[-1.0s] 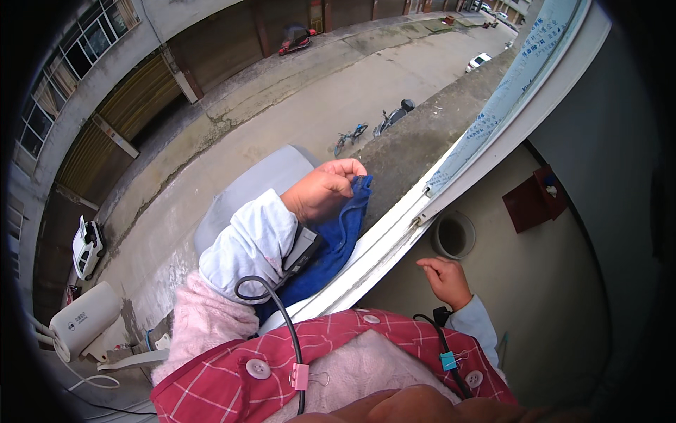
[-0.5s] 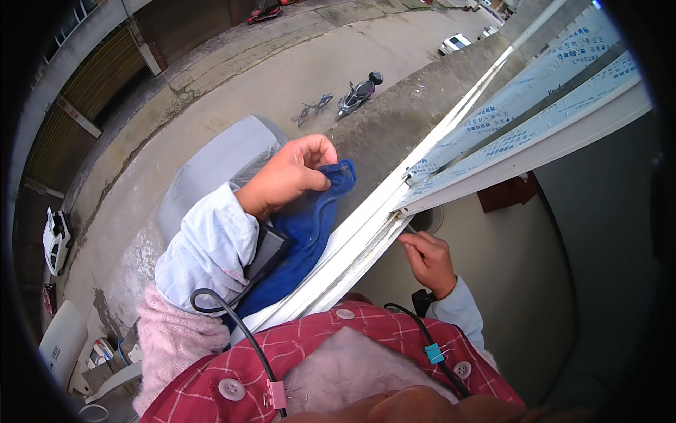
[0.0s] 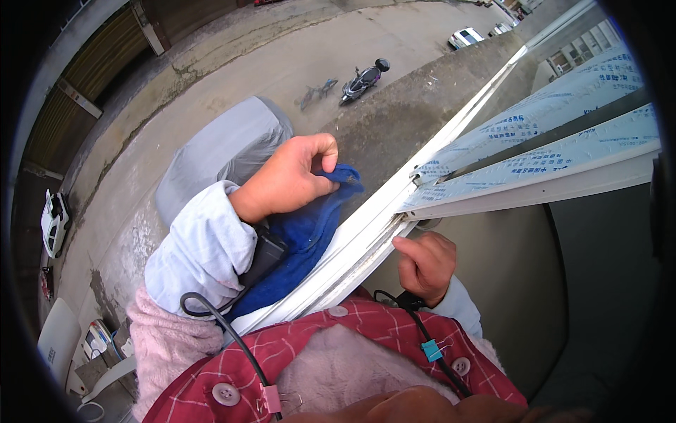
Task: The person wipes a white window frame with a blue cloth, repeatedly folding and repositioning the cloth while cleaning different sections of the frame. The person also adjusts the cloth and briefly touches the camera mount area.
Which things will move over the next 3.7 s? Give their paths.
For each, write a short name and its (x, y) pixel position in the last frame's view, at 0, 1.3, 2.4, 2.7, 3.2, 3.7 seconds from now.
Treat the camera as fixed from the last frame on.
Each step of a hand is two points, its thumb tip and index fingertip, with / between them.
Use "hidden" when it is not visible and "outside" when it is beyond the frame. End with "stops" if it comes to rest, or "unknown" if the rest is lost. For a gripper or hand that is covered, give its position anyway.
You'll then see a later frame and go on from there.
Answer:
blue cloth: (304, 233) (279, 227) (285, 224) (286, 223) (288, 226) (286, 229)
sliding window sash with blue protective film: (544, 164) (544, 164) (566, 178) (571, 171) (556, 237) (555, 257)
left hand: (335, 185)/(324, 171) (286, 129)/(270, 135) (295, 136)/(285, 130) (302, 142)/(293, 132) (309, 149)/(305, 142) (308, 150)/(299, 140)
right hand: (404, 249)/(396, 239) (361, 302)/(348, 298) (484, 225)/(544, 196) (465, 178)/(527, 157) (446, 235)/(543, 217) (423, 278)/(560, 255)

